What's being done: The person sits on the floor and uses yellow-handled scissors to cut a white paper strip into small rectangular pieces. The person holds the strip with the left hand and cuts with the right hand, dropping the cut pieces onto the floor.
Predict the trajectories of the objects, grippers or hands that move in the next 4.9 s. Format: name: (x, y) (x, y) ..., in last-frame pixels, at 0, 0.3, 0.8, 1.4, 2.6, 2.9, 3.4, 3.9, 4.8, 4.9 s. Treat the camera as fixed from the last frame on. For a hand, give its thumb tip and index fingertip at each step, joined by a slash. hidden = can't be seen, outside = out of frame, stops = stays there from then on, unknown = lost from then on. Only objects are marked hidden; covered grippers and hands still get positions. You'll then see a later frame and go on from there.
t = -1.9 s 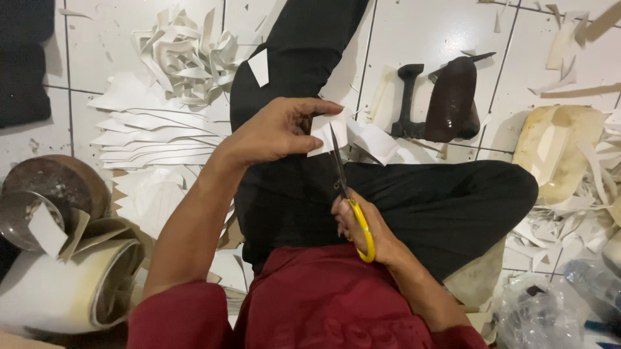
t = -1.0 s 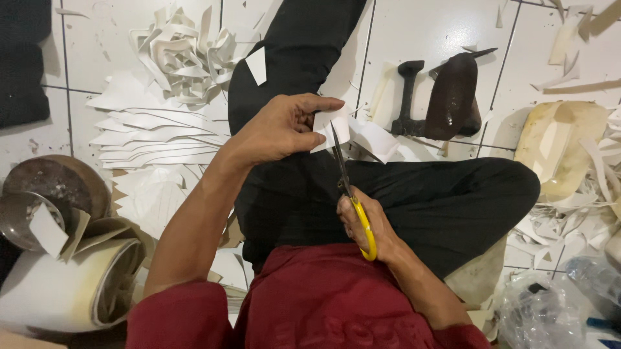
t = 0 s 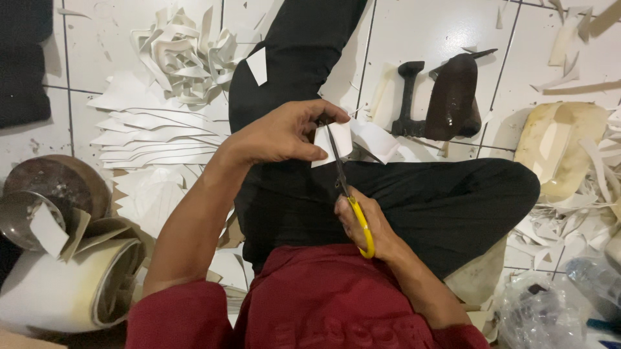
yellow-handled scissors: (345, 189) (344, 191) (350, 190) (345, 192) (350, 188) (350, 188) (350, 187) (350, 181) (357, 178) (358, 178)
long white paper strip: (357, 136) (356, 135) (335, 120) (343, 124) (357, 129) (356, 128) (354, 130) (360, 134) (341, 120) (341, 120)
small cut white paper piece: hidden (314, 148) (269, 101) hidden (271, 93) stops
left hand: (326, 155)/(347, 120) (318, 155)/(339, 124) (268, 96)/(282, 90) (307, 80)/(310, 85) (321, 134)/(326, 107) (324, 135)/(329, 108) (326, 132)/(332, 105) (335, 139)/(336, 110) (296, 54)/(283, 31) (324, 72)/(307, 49)
right hand: (340, 200)/(338, 217) (340, 200)/(341, 219) (340, 207)/(345, 213) (343, 207)/(341, 221) (343, 198)/(337, 211) (346, 199)/(337, 210) (345, 199)/(344, 218) (344, 190)/(336, 201) (350, 187)/(346, 201) (349, 189)/(347, 203)

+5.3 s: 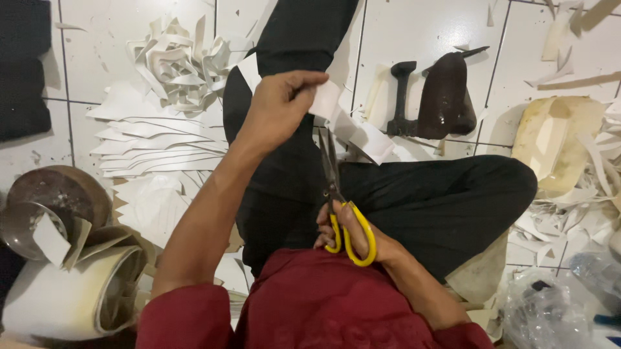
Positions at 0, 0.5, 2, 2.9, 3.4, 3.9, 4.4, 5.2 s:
yellow-handled scissors: (335, 196) (349, 187) (352, 185) (356, 178) (356, 175) (344, 186) (347, 183) (350, 180)
long white paper strip: (345, 124) (360, 130) (360, 133) (336, 118) (336, 118) (356, 116) (356, 119) (358, 123)
small cut white paper piece: hidden hidden (333, 122) (300, 106) hidden hidden hidden hidden
left hand: (309, 89)/(326, 77) (336, 128)/(332, 100) (335, 129)/(332, 102) (302, 110)/(298, 78) (300, 74)/(286, 48) (332, 86)/(338, 71) (324, 111)/(329, 84) (335, 128)/(332, 98)
right hand: (339, 207)/(314, 224) (345, 196)/(332, 208) (345, 191)/(339, 211) (346, 188)/(341, 204) (350, 185)/(345, 202) (342, 202)/(327, 211) (344, 193)/(330, 200) (343, 191)/(333, 202)

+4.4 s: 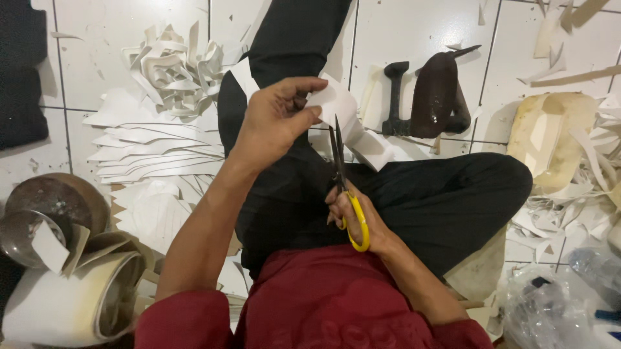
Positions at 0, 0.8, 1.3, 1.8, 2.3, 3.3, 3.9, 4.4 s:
yellow-handled scissors: (343, 184) (346, 181) (346, 181) (345, 181) (345, 181) (402, 168) (371, 138) (345, 99)
long white paper strip: (349, 120) (352, 124) (350, 125) (351, 125) (351, 128) (337, 121) (321, 131) (292, 152)
left hand: (317, 113)/(321, 86) (328, 129)/(325, 100) (324, 126)/(323, 102) (316, 117)/(324, 102) (319, 119)/(318, 95) (305, 101)/(309, 81) (275, 122)/(276, 107) (238, 202)/(245, 172)
right hand: (340, 194)/(327, 201) (339, 192)/(329, 203) (338, 192)/(330, 204) (339, 192)/(329, 204) (340, 192)/(329, 204) (370, 173)/(378, 176) (372, 168)/(383, 153) (353, 134)/(362, 115)

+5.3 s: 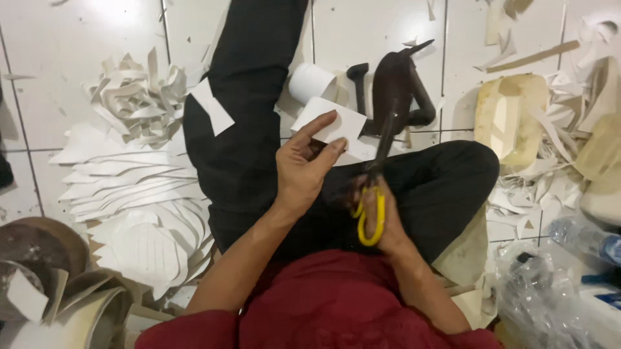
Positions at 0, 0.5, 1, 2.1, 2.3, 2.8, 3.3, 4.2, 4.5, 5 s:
yellow-handled scissors: (376, 174) (359, 184) (361, 184) (327, 197) (324, 202) (324, 204) (325, 199) (327, 202) (326, 203) (322, 201)
long white paper strip: (326, 111) (333, 112) (332, 112) (290, 119) (286, 131) (276, 123) (300, 126) (294, 132) stops
left hand: (342, 144)/(331, 114) (359, 140)/(344, 114) (356, 140)/(341, 113) (276, 154)/(286, 112) (269, 169)/(293, 134) (259, 150)/(273, 111) (293, 163)/(306, 121) (277, 169)/(302, 134) (277, 170)/(295, 142) (284, 170)/(298, 138)
right hand: (366, 190)/(353, 185) (351, 193)/(339, 179) (355, 194)/(339, 203) (323, 216)/(323, 216) (321, 217)/(322, 221) (323, 224)/(323, 225) (322, 213)/(317, 219) (326, 219)/(326, 221) (323, 220)/(324, 226) (324, 222)/(319, 220)

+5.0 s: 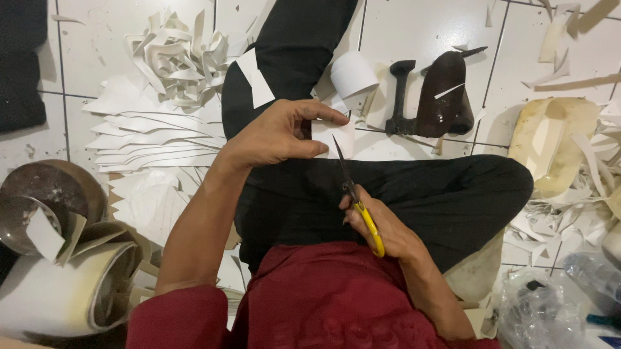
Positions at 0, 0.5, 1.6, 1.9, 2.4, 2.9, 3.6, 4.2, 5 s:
yellow-handled scissors: (352, 191) (353, 193) (353, 191) (353, 191) (348, 190) (348, 193) (375, 200) (365, 187) (362, 185)
left hand: (327, 151)/(346, 121) (327, 152)/(347, 121) (326, 151)/(347, 120) (326, 150)/(347, 119) (330, 165)/(352, 137) (324, 159)/(344, 131) (337, 129)/(342, 99) (341, 141)/(359, 112) (336, 143)/(356, 115)
right hand: (351, 212)/(345, 209) (351, 209)/(346, 213) (350, 211)/(349, 224) (352, 206)/(356, 221) (343, 212)/(347, 214) (345, 211)/(355, 218) (369, 218)/(370, 232) (360, 203)/(356, 210) (359, 203)/(352, 207)

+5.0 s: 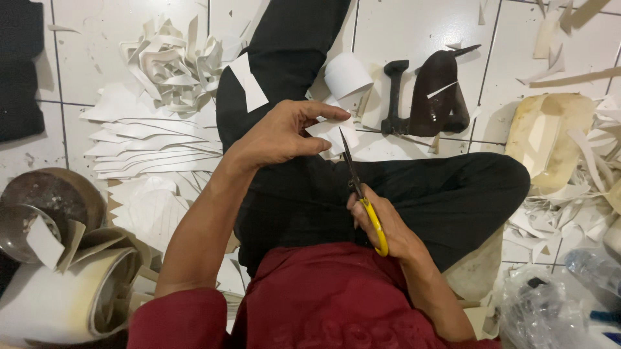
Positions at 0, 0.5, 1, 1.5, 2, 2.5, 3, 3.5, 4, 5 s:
yellow-handled scissors: (357, 186) (356, 187) (356, 187) (351, 186) (349, 190) (374, 196) (366, 186) (361, 185) (361, 190) (358, 194)
long white paper strip: (340, 109) (340, 109) (338, 109) (339, 112) (338, 113) (340, 111) (351, 114) (350, 114) (345, 121) (342, 121)
left hand: (328, 145)/(347, 116) (326, 147)/(346, 119) (325, 147)/(344, 120) (327, 156)/(348, 127) (328, 139)/(337, 117) (335, 126)/(340, 97) (339, 144)/(356, 113) (335, 145)/(356, 111) (328, 146)/(351, 115) (317, 160)/(353, 135)
right hand: (354, 203)/(347, 208) (351, 206)/(349, 214) (352, 204)/(358, 217) (344, 206)/(347, 212) (346, 209)/(360, 218) (368, 213)/(370, 228) (362, 203)/(358, 208) (356, 200)/(353, 211) (357, 210)/(356, 212) (357, 215)/(360, 223)

